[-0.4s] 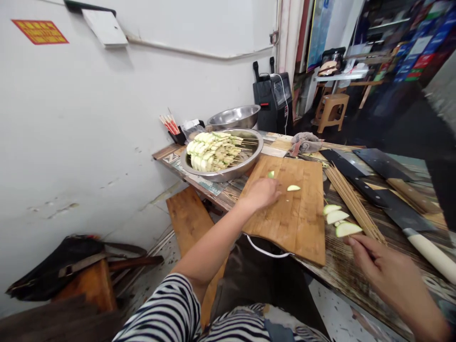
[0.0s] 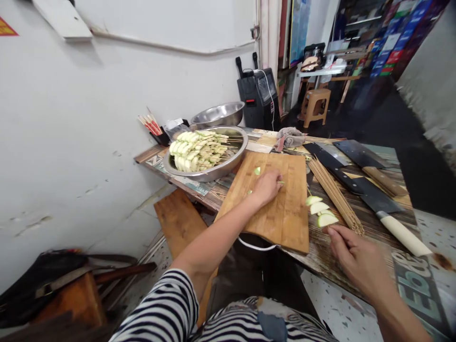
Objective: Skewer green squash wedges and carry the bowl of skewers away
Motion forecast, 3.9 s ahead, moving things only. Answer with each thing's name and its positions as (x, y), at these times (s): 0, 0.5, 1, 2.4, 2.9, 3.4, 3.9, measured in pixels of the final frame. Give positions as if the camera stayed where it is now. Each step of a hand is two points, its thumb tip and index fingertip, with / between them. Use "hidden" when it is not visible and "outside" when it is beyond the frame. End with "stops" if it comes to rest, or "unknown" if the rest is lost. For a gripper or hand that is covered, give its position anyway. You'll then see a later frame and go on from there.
bamboo skewer with squash wedges: (319, 208) (302, 219) (301, 219) (297, 217) stops
left hand: (280, 184)/(281, 183) (274, 183)/(277, 179) stops
right hand: (328, 232)/(322, 229) (317, 245)/(311, 241) (316, 246)/(310, 242) (307, 245)/(301, 240) (308, 252)/(301, 247) (309, 248)/(303, 243) (308, 248)/(303, 242)

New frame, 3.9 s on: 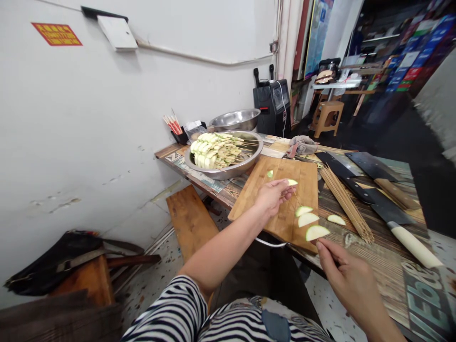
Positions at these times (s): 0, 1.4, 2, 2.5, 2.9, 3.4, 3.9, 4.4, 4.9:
bamboo skewer with squash wedges: (309, 219) (306, 214) (319, 216) (317, 216) (318, 217) (309, 219) stops
thin green squash wedge: (292, 182) (303, 198) (312, 200) (311, 201) (311, 202) (302, 203) (299, 203) stops
small green squash wedge: (270, 174) (270, 174) (270, 174) (278, 176) (283, 177) (294, 179) stops
left hand: (288, 183)/(293, 182) (302, 192)/(307, 198) (272, 177)/(269, 172) (278, 179)/(279, 175) (273, 180)/(275, 175) (289, 179)/(291, 177) stops
right hand: (320, 246)/(314, 242) (314, 237)/(308, 235) (328, 242)/(322, 236) (325, 241)/(320, 236) (326, 243)/(319, 238) (319, 246)/(313, 239) stops

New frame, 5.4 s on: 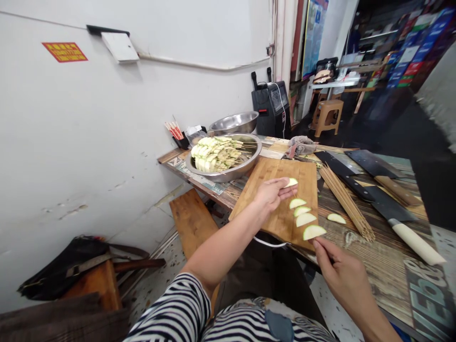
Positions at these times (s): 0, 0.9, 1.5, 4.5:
bamboo skewer with squash wedges: (306, 219) (298, 214) (297, 208) (294, 183)
thin green squash wedge: (297, 202) (291, 198) (290, 193) (291, 178)
left hand: (288, 181)/(289, 180) (286, 178)/(291, 181) (286, 181)/(295, 186) (283, 215)/(284, 213)
right hand: (317, 245)/(311, 241) (307, 239)/(300, 238) (309, 230)/(301, 229) unknown

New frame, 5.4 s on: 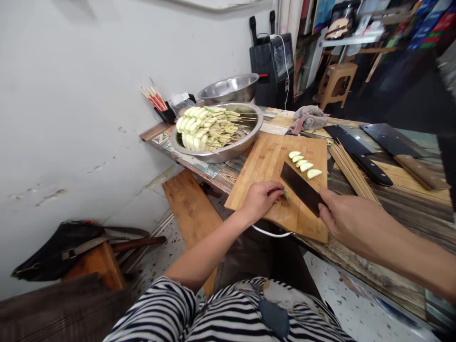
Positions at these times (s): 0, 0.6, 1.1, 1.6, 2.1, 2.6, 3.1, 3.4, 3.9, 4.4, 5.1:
bamboo skewer with squash wedges: (305, 165) (305, 165) (305, 165) (305, 165) (305, 165) (305, 165) (305, 165) (305, 165) (305, 165) (313, 163) (295, 217)
thin green squash wedge: (298, 159) (298, 159) (298, 159) (298, 159) (298, 159) (298, 159) (298, 159) (298, 159) (298, 159) (304, 152) (286, 202)
small green squash wedge: (294, 154) (294, 154) (294, 154) (294, 154) (294, 154) (294, 154) (294, 154) (294, 154) (294, 154) (300, 146) (280, 191)
thick green squash wedge: (284, 194) (285, 194) (285, 194) (285, 194) (285, 194) (285, 194) (282, 179) (279, 177) (279, 176) (269, 172) (271, 173)
cleaver with white handle: (308, 194) (305, 197) (305, 196) (303, 195) (283, 178) (399, 165) (399, 177) (396, 177) (400, 191) stops
left hand: (283, 192)/(284, 192) (282, 192)/(285, 193) (282, 192)/(286, 193) (283, 193)/(286, 194) (283, 193)/(287, 193) (278, 194)/(288, 185) (286, 184)/(279, 181) (287, 182)/(274, 179) (284, 178)/(277, 177) (266, 174)/(270, 172) (266, 173)/(270, 171)
right hand: (320, 205)/(322, 208) (321, 212)/(321, 213) (324, 215)/(322, 216) (320, 210)/(321, 216) (296, 192)/(296, 194) (405, 181)/(408, 190) (409, 192)/(409, 200) (399, 187)/(405, 192) (337, 180)/(339, 181) (326, 187)/(317, 187) (321, 265)/(311, 248)

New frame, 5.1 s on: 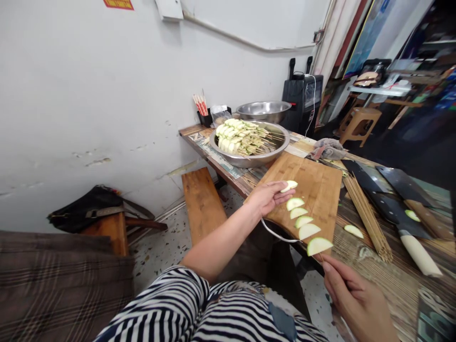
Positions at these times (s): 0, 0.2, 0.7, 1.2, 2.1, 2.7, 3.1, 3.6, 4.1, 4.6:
bamboo skewer with squash wedges: (306, 225) (307, 224) (308, 222) (308, 220) (309, 220) (299, 216) (299, 216) (303, 211) stops
thin green squash wedge: (299, 212) (300, 211) (301, 210) (301, 208) (303, 207) (294, 204) (296, 205) (300, 200) (297, 188) (295, 189)
small green squash wedge: (295, 202) (297, 201) (298, 201) (298, 198) (301, 198) (293, 196) (295, 196) (299, 190) (294, 178) (293, 180)
thick green squash wedge: (290, 185) (291, 185) (293, 185) (292, 181) (297, 183) (293, 184) (296, 185) (301, 181) (292, 175) (293, 176)
left hand: (285, 184)/(290, 183) (287, 183)/(290, 182) (288, 182)/(293, 182) (289, 179)/(293, 179) (295, 182)/(298, 182) (291, 174)/(300, 182) (294, 179)/(303, 184) (296, 171)/(308, 178) (280, 173)/(293, 173) (288, 179)/(290, 172)
right hand: (322, 269)/(315, 257) (324, 267)/(316, 255) (324, 266)/(317, 254) (324, 266)/(318, 254) (321, 263)/(314, 253) (308, 257)/(302, 249) (307, 257)/(302, 248) (308, 248)/(303, 242) (310, 249)/(312, 240) (309, 249)/(311, 240)

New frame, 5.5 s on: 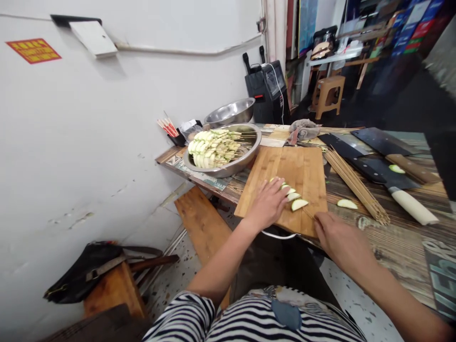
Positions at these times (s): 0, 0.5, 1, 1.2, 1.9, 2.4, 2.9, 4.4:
bamboo skewer with squash wedges: (291, 195) (290, 182) (285, 190) (288, 191) (288, 191) (287, 194) (285, 193) (278, 206)
thin green squash wedge: (279, 173) (282, 168) (278, 174) (281, 174) (279, 175) (277, 178) (275, 177) (267, 186)
small green squash wedge: (275, 167) (279, 162) (274, 167) (276, 168) (275, 168) (273, 171) (269, 171) (259, 180)
thick green squash wedge: (274, 164) (277, 160) (273, 165) (274, 165) (274, 165) (272, 168) (268, 168) (257, 178)
left hand: (288, 200)/(294, 190) (273, 181)/(274, 183) (290, 189)/(291, 195) (294, 191)/(292, 196) (282, 179)/(291, 185) (288, 185)/(292, 193) (286, 187)/(291, 194) (264, 178)/(273, 181)
right hand: (316, 222)/(318, 223) (309, 219)/(305, 213) (298, 225)/(290, 227) (300, 226)/(293, 226) (300, 227)/(292, 225) (299, 230)/(291, 228) (298, 230)/(291, 230) (296, 238)/(291, 240)

